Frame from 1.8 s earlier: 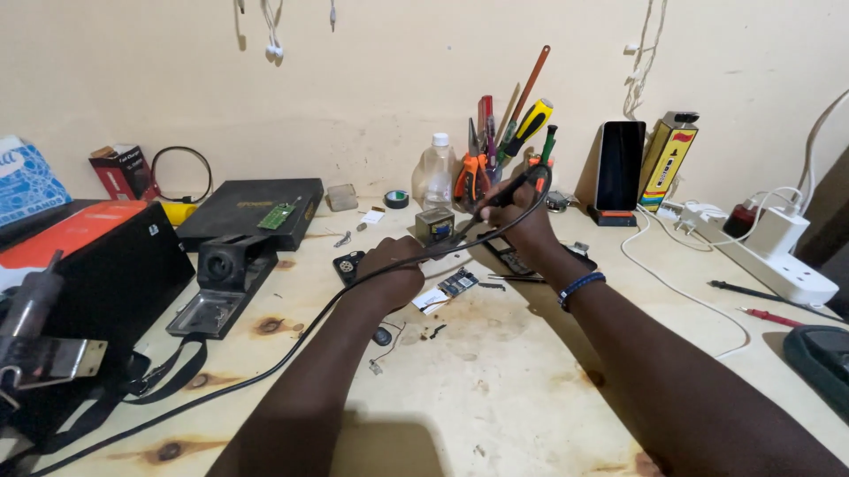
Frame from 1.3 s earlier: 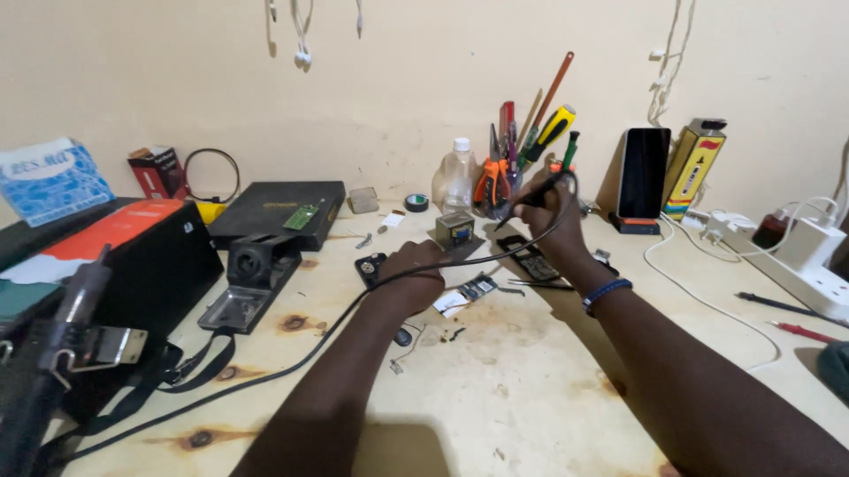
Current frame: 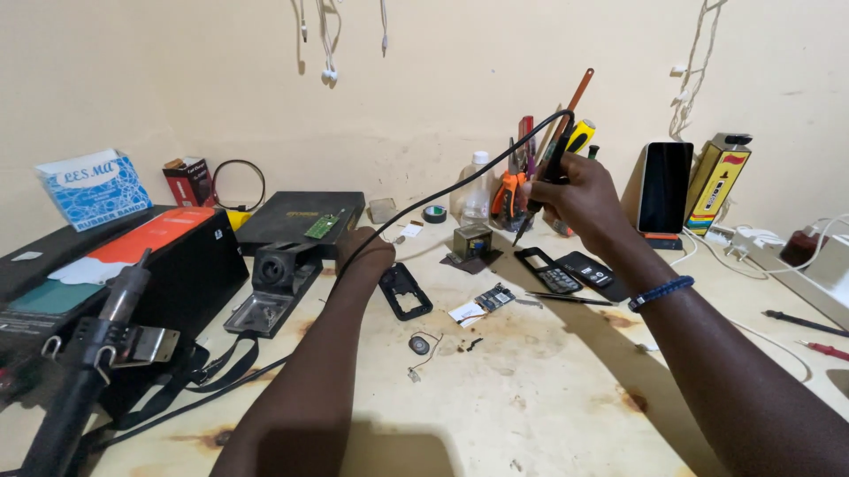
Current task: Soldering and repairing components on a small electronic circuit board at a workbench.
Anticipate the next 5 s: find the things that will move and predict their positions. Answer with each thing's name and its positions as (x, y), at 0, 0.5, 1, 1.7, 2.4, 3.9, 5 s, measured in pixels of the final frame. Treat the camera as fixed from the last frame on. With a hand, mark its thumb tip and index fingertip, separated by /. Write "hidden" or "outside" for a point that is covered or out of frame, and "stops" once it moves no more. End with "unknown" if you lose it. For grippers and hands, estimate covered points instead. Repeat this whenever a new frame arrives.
black corded soldering iron: (547, 176) (538, 177) (531, 175) (537, 177) (526, 188) (523, 190) (520, 193)
small piece of solder: hidden hidden hidden (423, 262) (443, 270) stops
left hand: (387, 245)/(377, 249) (387, 250)/(397, 248) (372, 249)/(379, 243) (417, 267)/(418, 260) (436, 277)/(441, 276) (436, 274)/(440, 270) (438, 273)/(444, 269)
right hand: (524, 189)/(533, 187) (520, 185)/(525, 185) (508, 195)/(517, 194) (520, 183)/(522, 179) (505, 194)/(508, 191) (504, 196)/(506, 194) (497, 205)/(501, 204)

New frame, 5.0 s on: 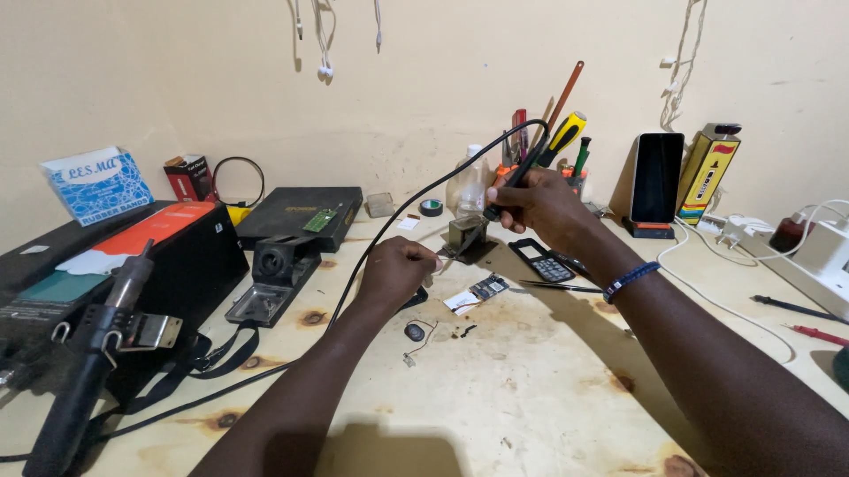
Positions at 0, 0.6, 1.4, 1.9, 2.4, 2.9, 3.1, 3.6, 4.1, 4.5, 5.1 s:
black corded soldering iron: (512, 183) (530, 209) (535, 274) (523, 292) (509, 317) (539, 273) (538, 278) (526, 282) (525, 284) stops
small phone circuit board with white screen: (478, 293) (478, 293) (486, 288) (463, 284) (463, 280) stops
left hand: (434, 262)/(439, 258) (420, 259)/(425, 246) (475, 304)/(464, 290) (450, 294)/(450, 277) (456, 292)/(456, 274) stops
right hand: (489, 195)/(494, 194) (513, 206)/(519, 212) (513, 274)/(528, 265) (504, 292)/(502, 277) (494, 319)/(483, 309) (508, 285)/(511, 271) (503, 288)/(504, 273) stops

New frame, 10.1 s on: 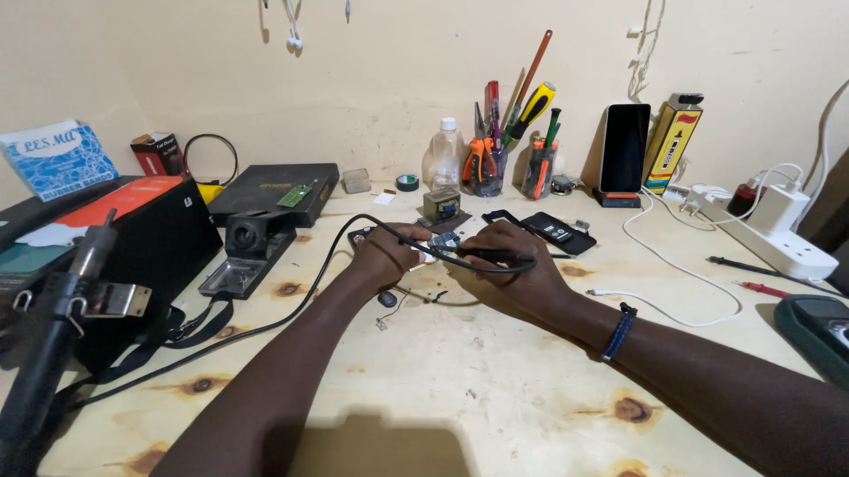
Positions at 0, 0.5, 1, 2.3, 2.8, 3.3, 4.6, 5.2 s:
black corded soldering iron: (488, 253) (489, 254) (488, 253) (489, 254) (487, 255) (488, 255) (502, 237) (495, 245)
right hand: (467, 255)/(465, 244) (467, 255)/(465, 244) (467, 255)/(465, 242) (467, 254)/(465, 242) (465, 258)/(463, 245) (466, 256)/(466, 245) (479, 239)/(482, 227) (474, 247)/(475, 237)

